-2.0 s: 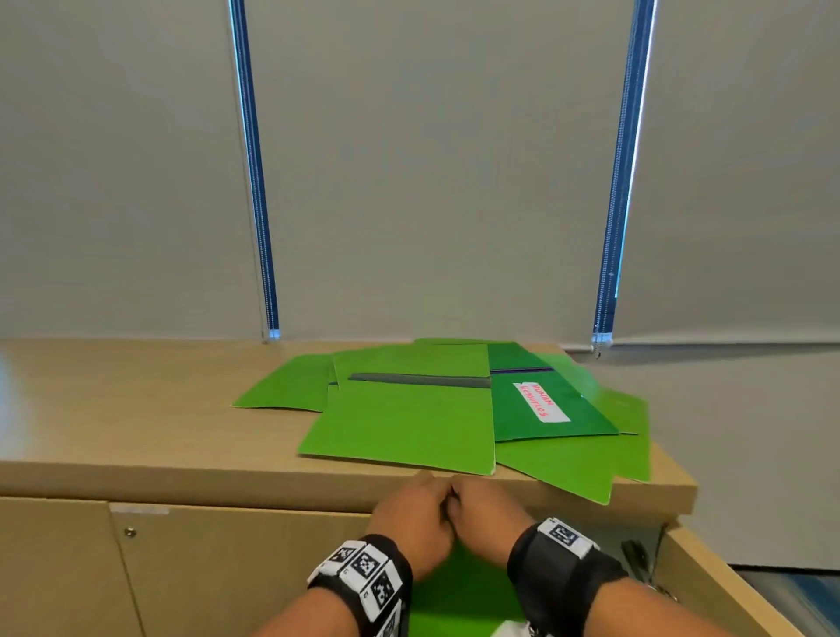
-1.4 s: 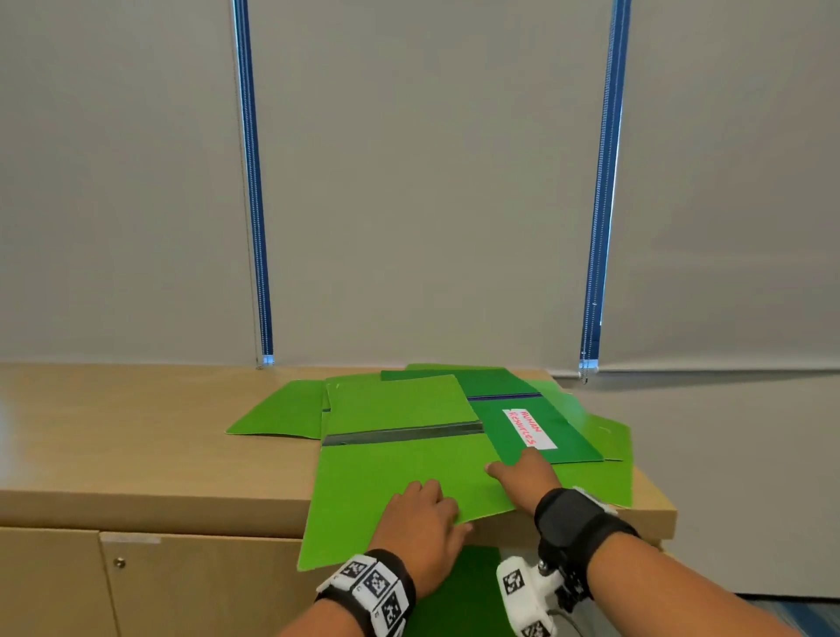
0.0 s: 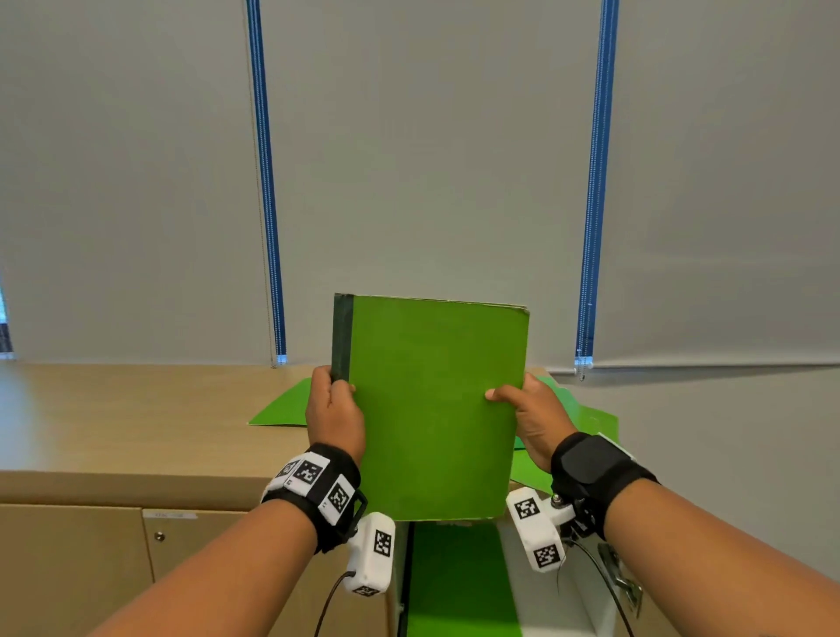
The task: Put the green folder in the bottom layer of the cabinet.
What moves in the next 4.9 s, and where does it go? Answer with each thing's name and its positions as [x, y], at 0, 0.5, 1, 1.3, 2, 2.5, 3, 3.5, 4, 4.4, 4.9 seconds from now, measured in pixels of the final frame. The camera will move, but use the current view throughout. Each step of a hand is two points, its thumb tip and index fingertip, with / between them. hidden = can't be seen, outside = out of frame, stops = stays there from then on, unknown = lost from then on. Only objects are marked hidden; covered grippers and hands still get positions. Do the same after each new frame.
lime green folder with dark spine: [430, 407] [445, 554] [471, 615] [476, 590] [454, 557] [452, 553] [460, 529] stops
dark green Human Resources folder: [469, 409] [469, 409] [469, 409] [469, 409] [469, 409] [469, 409] [469, 409] [469, 409] [450, 410] [439, 421] [448, 393]
left hand: [340, 385]/[350, 386] [357, 525]/[365, 533] [400, 608]/[402, 606] [418, 601]/[413, 581] outside/[420, 601] [441, 627]/[419, 593] [442, 557]/[435, 529] [423, 453]/[425, 415] [447, 468]/[425, 472] [480, 458]/[459, 472] [397, 387]/[349, 369]
right hand: [482, 391]/[488, 375] [495, 529]/[492, 512] outside [537, 624]/[538, 617] [503, 580]/[509, 577] [489, 601]/[507, 575] [442, 543]/[438, 537] [451, 459]/[448, 460] [484, 441]/[488, 446] [501, 439]/[507, 427] [517, 411]/[527, 403]

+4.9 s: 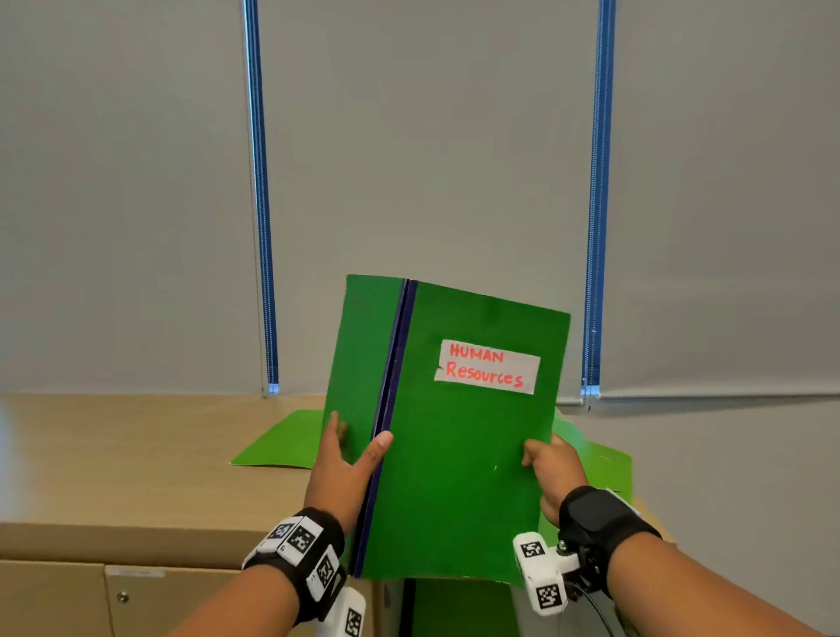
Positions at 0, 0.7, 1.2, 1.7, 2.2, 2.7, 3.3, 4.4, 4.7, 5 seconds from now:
dark green Human Resources folder: [446, 431] [392, 457] outside outside outside outside outside [459, 592] stops
left hand: [386, 434]/[336, 410] [305, 459]/[308, 451] outside outside outside outside outside [444, 630]/[444, 599] [437, 536]/[446, 516] [456, 529]/[438, 495]
right hand: [521, 457]/[533, 448] [464, 463]/[457, 452] outside/[491, 633] outside outside [522, 627]/[526, 616] outside/[506, 613] [444, 620]/[437, 611] [444, 526]/[439, 526] [471, 479]/[476, 456]

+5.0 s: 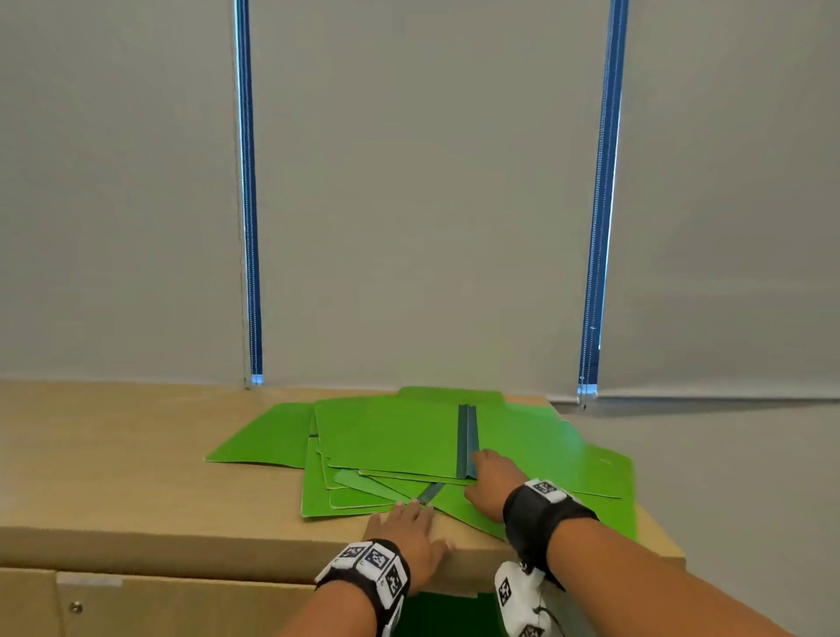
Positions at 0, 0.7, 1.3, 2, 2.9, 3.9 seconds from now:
lime green folder with grey spine: [466, 441] [448, 485] [456, 415] [440, 411] [414, 613] outside
left hand: [448, 537]/[429, 498] [462, 568]/[422, 509] [369, 459]/[408, 385] [338, 452]/[339, 444] outside outside
right hand: [465, 483]/[470, 456] [485, 512]/[493, 496] [483, 423]/[506, 439] [489, 426]/[509, 412] [483, 632]/[481, 581] outside

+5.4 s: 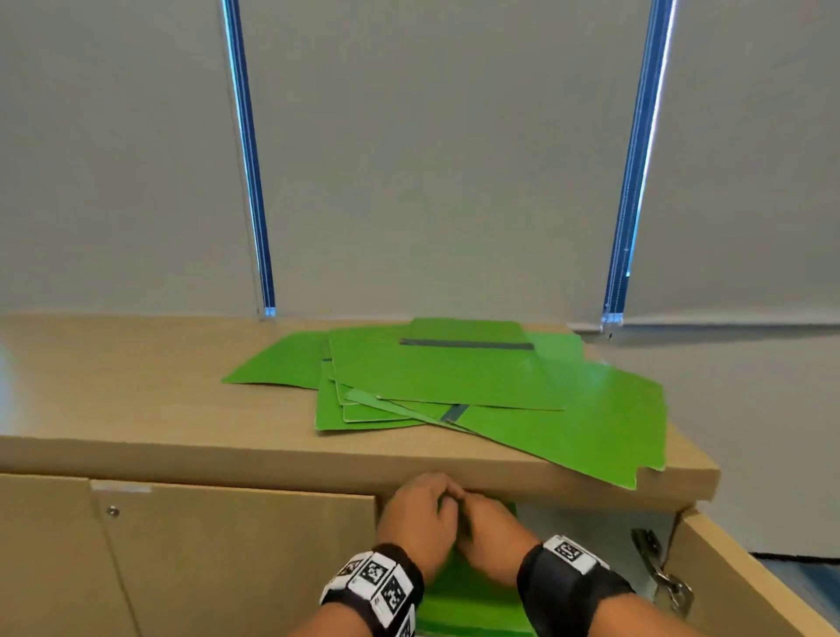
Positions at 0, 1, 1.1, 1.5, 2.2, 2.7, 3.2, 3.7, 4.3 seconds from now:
lime green task list folder: [459, 359] [462, 389] [460, 389] [432, 291] [455, 281] [418, 323] [393, 360] [456, 407] [443, 539]
left hand: [447, 494]/[462, 492] [443, 472]/[460, 423] [437, 463]/[457, 428] [315, 349]/[330, 322] [321, 345]/[331, 288] [377, 483]/[421, 368] [276, 359]/[328, 355] [333, 444]/[348, 434] [341, 594]/[345, 577]
right hand: [452, 533]/[439, 511] [468, 453]/[466, 455] [490, 421]/[488, 426] [562, 361]/[600, 322] [521, 305]/[510, 298] [543, 303]/[453, 326] [547, 407]/[485, 364] [563, 395]/[546, 387] [519, 556]/[518, 545]

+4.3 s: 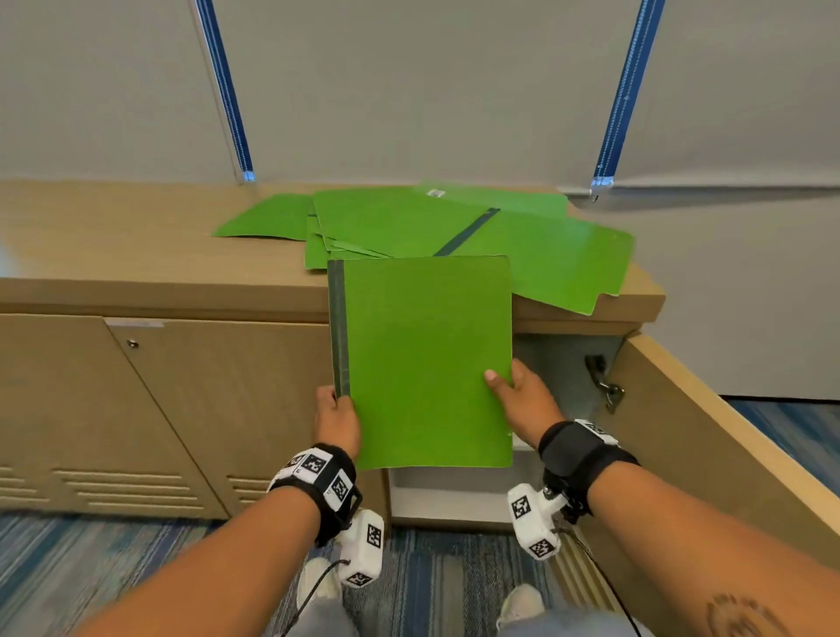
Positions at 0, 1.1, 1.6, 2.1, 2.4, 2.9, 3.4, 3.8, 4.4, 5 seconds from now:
lime green task list folder: [424, 363] [447, 388] [443, 386] [452, 389] [452, 389] [452, 389] [452, 389] [452, 389] [452, 389] hidden
lime green folder with thin grey spine: [469, 234] [469, 234] [469, 234] [469, 234] [469, 234] [460, 250] [454, 213] [481, 181] [426, 115] [446, 250]
left hand: [341, 401]/[344, 391] [422, 438]/[428, 408] [424, 419]/[420, 395] [440, 343]/[447, 312] [450, 273]/[446, 226] [452, 297]/[435, 264] [403, 239]/[448, 190] [431, 146]/[373, 146] [356, 128]/[353, 148] [359, 320]/[377, 296]
right hand: [485, 370]/[486, 365] [494, 400]/[500, 388] [468, 401]/[480, 380] [445, 345]/[436, 321] [469, 265]/[472, 240] [527, 253]/[552, 241] [547, 245]/[562, 269] [539, 204]/[563, 224] [494, 142]/[494, 149] [529, 311]/[524, 299]

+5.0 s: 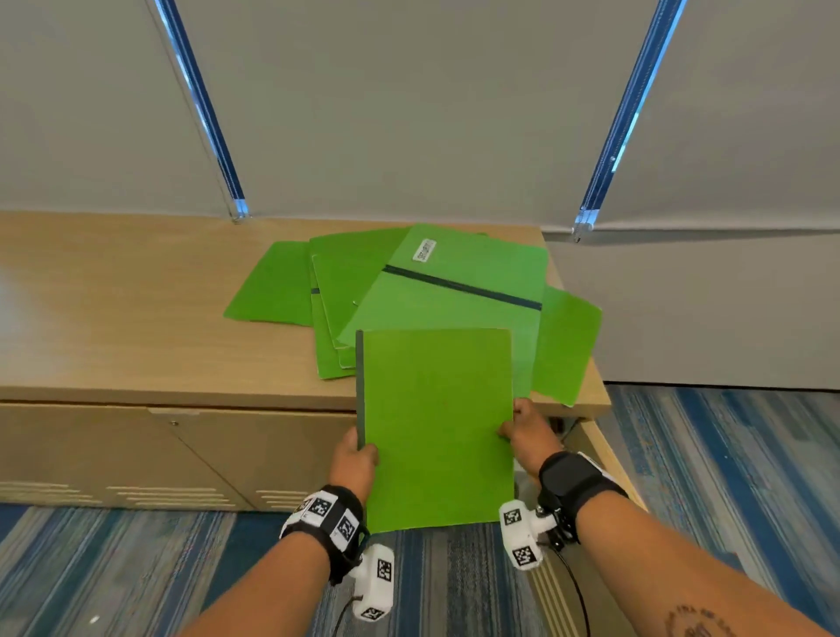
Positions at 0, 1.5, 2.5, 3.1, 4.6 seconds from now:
pale green Security folder: [457, 289] [457, 289] [457, 289] [457, 289] [413, 324]
left hand: [371, 459]/[383, 434] [407, 467]/[394, 444] [422, 462]/[413, 440] [441, 390]/[444, 368] [398, 392]/[382, 350]
right hand: [501, 434]/[498, 417] [480, 444]/[477, 452] [446, 443]/[451, 428] [479, 405]/[482, 363] [496, 286]/[491, 290]

